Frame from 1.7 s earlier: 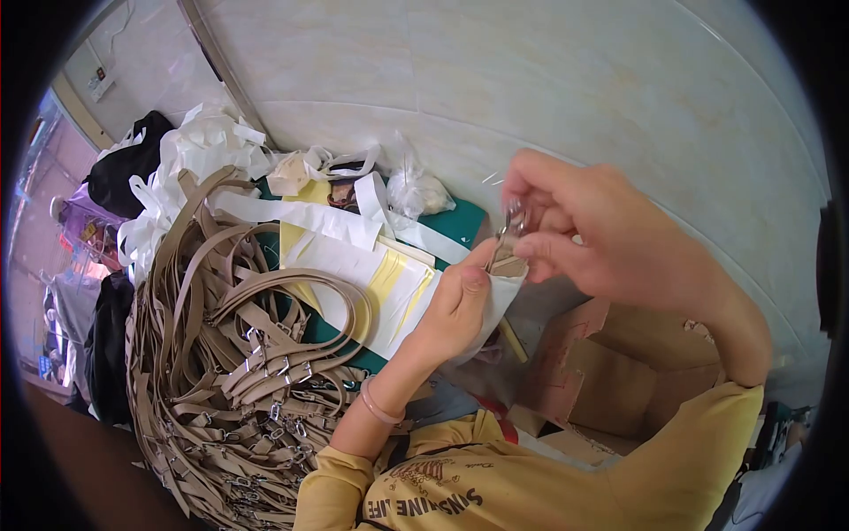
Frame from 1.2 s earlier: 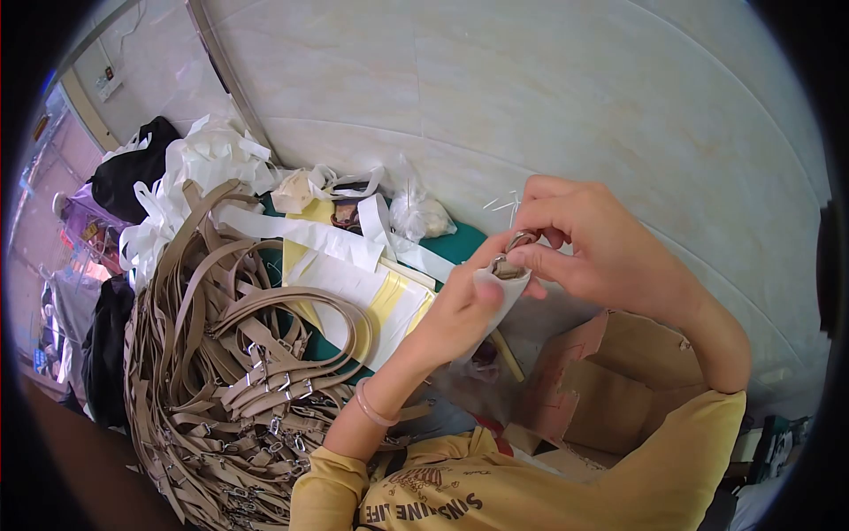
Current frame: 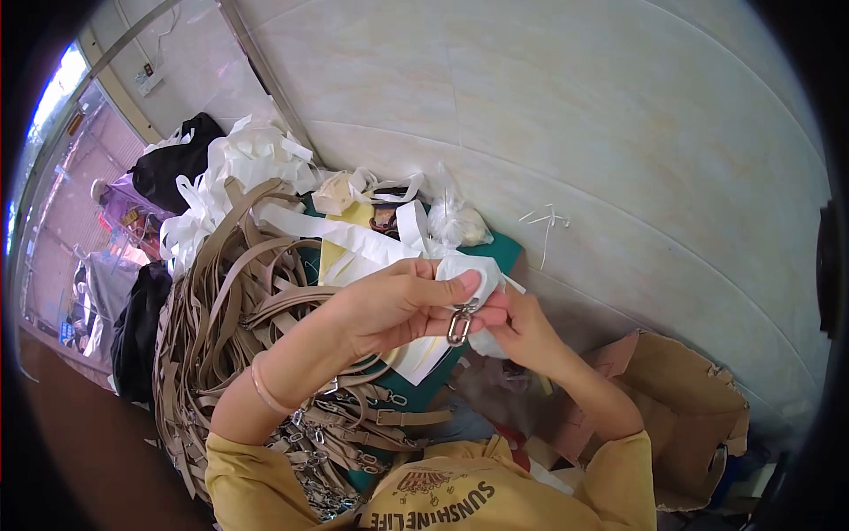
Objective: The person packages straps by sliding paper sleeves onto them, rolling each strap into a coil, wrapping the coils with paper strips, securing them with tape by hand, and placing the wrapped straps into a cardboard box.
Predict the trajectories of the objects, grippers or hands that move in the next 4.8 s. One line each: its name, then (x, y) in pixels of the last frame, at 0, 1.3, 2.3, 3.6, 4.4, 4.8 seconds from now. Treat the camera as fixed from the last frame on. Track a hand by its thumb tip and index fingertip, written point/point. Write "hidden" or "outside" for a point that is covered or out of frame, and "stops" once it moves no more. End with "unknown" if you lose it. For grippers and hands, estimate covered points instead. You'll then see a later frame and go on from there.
white paper strap sleeve: (474, 289) (457, 296) (461, 279) (473, 334) (508, 357) (552, 371)
left hand: (474, 271)/(494, 287) (462, 259)/(467, 244) (463, 261)/(485, 259) (413, 316)/(420, 307) (532, 339)/(540, 303) (510, 399)/(495, 353)
right hand: (479, 309)/(475, 284) (456, 368)/(438, 350) (462, 316)/(466, 303) (624, 433)/(586, 436) (512, 460)/(497, 450) (630, 407)/(558, 400)

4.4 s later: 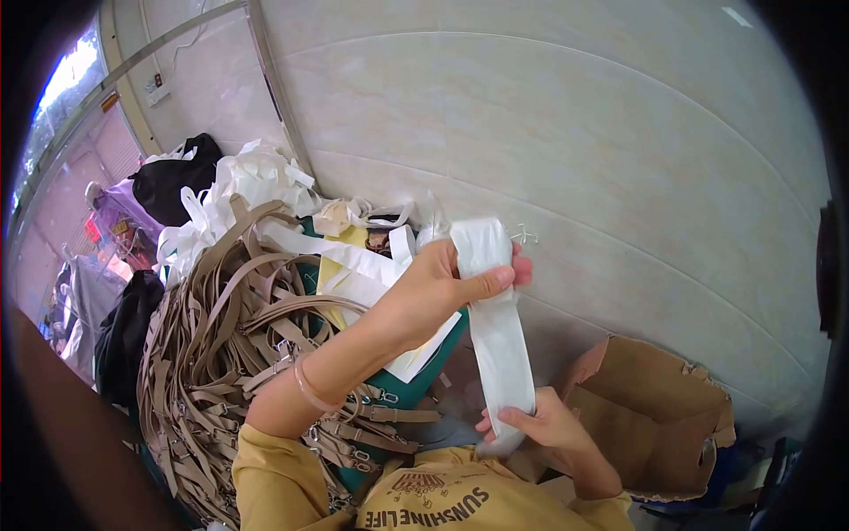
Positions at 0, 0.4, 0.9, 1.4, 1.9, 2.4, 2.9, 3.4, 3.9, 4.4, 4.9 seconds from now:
white paper strap sleeve: (492, 303) (525, 302) (459, 305) (436, 288) (460, 302) (441, 310) (417, 348) (387, 350) (391, 352) (389, 341) (385, 336)
left hand: (507, 261)/(510, 249) (496, 337)/(482, 307) (461, 305)/(490, 324) (449, 267)/(463, 256) (455, 351)/(454, 298) (460, 357)/(438, 338) (400, 374)/(410, 368) (411, 386)/(403, 356) (403, 383)/(388, 365) (402, 378)/(398, 349) (398, 354)/(394, 346)
right hand: (503, 412)/(488, 408) (580, 296)/(532, 317) (499, 322)/(471, 304) (454, 370)/(444, 371) (490, 308)/(459, 333) (448, 278)/(448, 274) (410, 335)/(408, 312) (378, 341)/(390, 316) (393, 366)/(404, 345) (381, 343)/(393, 334) (391, 315)/(391, 327)

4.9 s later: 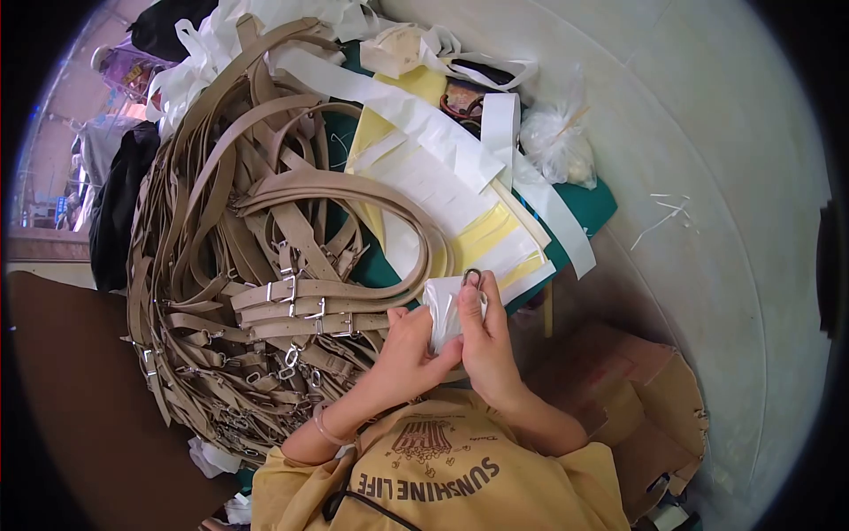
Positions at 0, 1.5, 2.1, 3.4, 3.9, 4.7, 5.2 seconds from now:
white paper strap sleeve: (448, 311) (454, 137) (444, 131) (399, 216) (359, 196) (315, 260) (304, 278)
white adhesive tape strip: (511, 272) (491, 254) (612, 231) (437, 246) (445, 243) (357, 241) (382, 237)
left hand: (461, 346)/(457, 326) (457, 171)/(454, 159) (454, 166)/(448, 143) (409, 262)/(423, 232) (383, 246)/(385, 206) (339, 317)/(320, 278) (338, 327)/(323, 292)
right hand: (470, 285)/(462, 299) (495, 237)/(486, 246) (641, 274)/(624, 268) (416, 246)/(429, 214) (440, 263)/(480, 189) (391, 318)/(397, 284) (344, 328)/(371, 294)

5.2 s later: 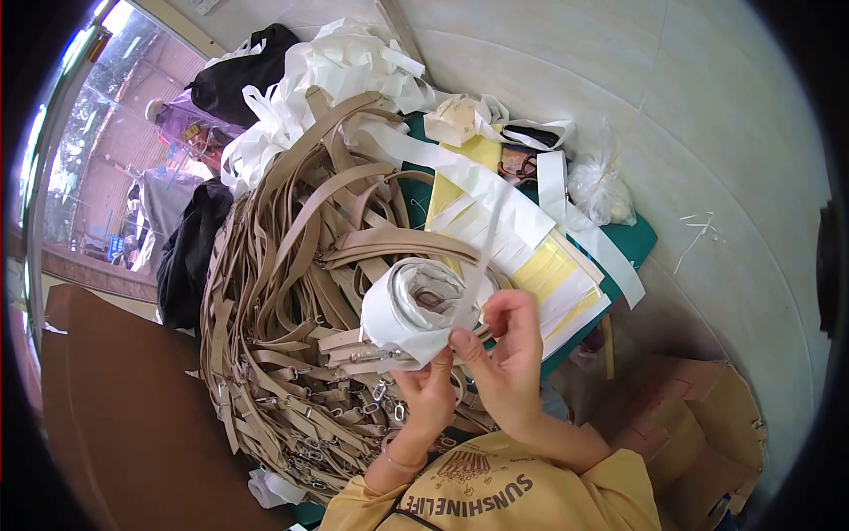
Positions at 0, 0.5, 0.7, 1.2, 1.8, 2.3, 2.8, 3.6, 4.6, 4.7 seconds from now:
white paper strap sleeve: (417, 305) (416, 312) (413, 314) (422, 318) (424, 314) (412, 310) (409, 310) (419, 311) (475, 311) (467, 314)
white adhesive tape strip: (478, 272) (436, 273) (442, 276) (451, 289) (515, 297) (446, 293) (468, 277) (441, 334) (487, 340) (480, 343)
left hand: (440, 347)/(425, 321) (445, 347)/(420, 317) (451, 354)/(409, 312) (446, 360)/(412, 323) (450, 362)/(415, 323) (431, 352)/(404, 322) (437, 356)/(417, 326) (445, 353)/(396, 312) (443, 329)/(461, 312) (439, 332)/(460, 323)
right hand: (455, 335)/(474, 312) (457, 345)/(461, 318) (454, 353)/(461, 314) (448, 361)/(463, 309) (456, 337)/(470, 325) (446, 354)/(470, 314) (450, 341)/(472, 311) (438, 359)/(444, 325) (490, 322)/(480, 307) (486, 333)/(480, 316)

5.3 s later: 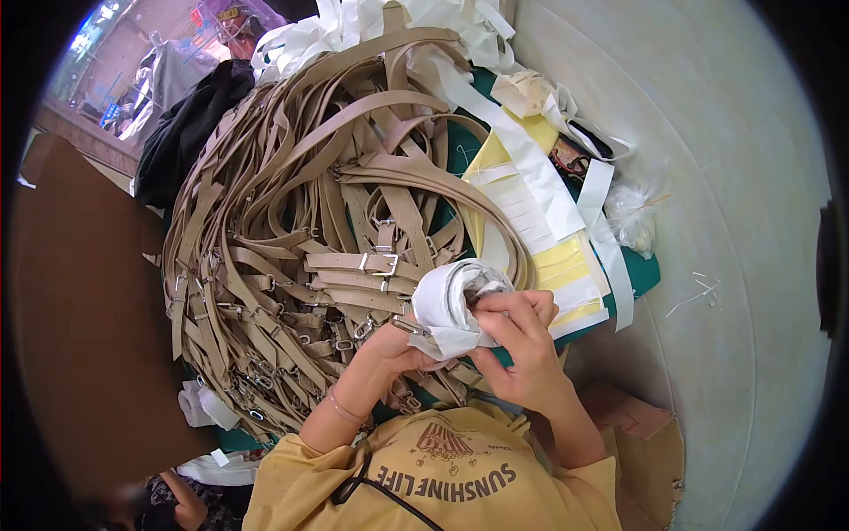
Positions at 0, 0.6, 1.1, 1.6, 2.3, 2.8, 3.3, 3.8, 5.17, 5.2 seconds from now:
white paper strap sleeve: (456, 308) (486, 338) (481, 403) (468, 406) (465, 408) (462, 386) (468, 374) (469, 370) (147, 380) (141, 388)
white adhesive tape strip: (459, 341) (494, 346) (480, 406) (477, 422) (478, 419) (475, 392) (473, 373) (473, 371) hidden hidden
left hand: (430, 301)/(462, 304) (443, 318)/(444, 293) (477, 396)/(482, 395) (460, 383)/(472, 392) (461, 394)/(470, 405) (467, 390)/(470, 391) (476, 390)/(474, 381) (475, 398)/(476, 378) (163, 398)/(146, 399) (161, 398)/(146, 399)
right hand: (477, 350)/(475, 322) (497, 324)/(481, 324) (493, 375)/(493, 374) (486, 407)/(479, 400) (480, 408)/(477, 399) (477, 390)/(484, 386) (485, 386)/(498, 383) (488, 386)/(484, 366) (456, 408)/(410, 319) (490, 376)/(415, 285)

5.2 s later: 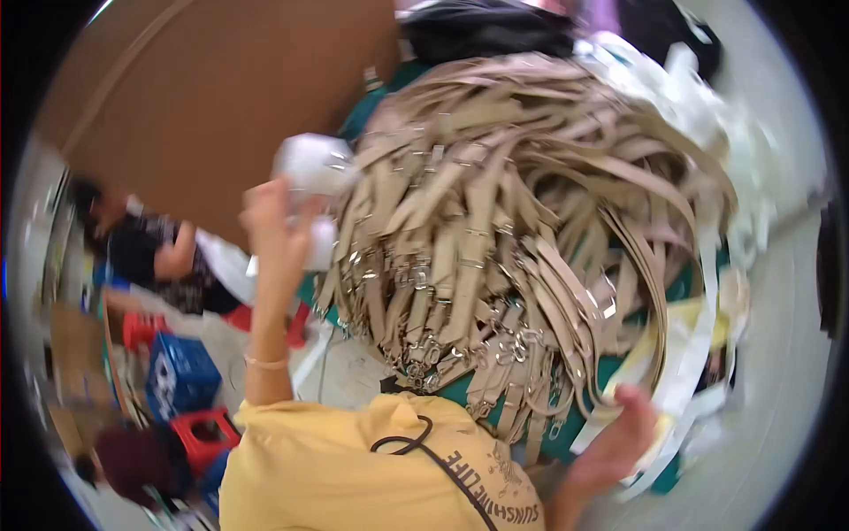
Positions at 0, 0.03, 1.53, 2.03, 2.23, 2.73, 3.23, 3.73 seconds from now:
white paper strap sleeve: (316, 169) (295, 165) hidden hidden hidden hidden hidden hidden
tan strap with silver buckle: (589, 309) (589, 309) (589, 309) (589, 309) (589, 309) (589, 309) (585, 298) (630, 258)
right hand: (622, 476)/(640, 397) (670, 474)/(677, 389) unknown

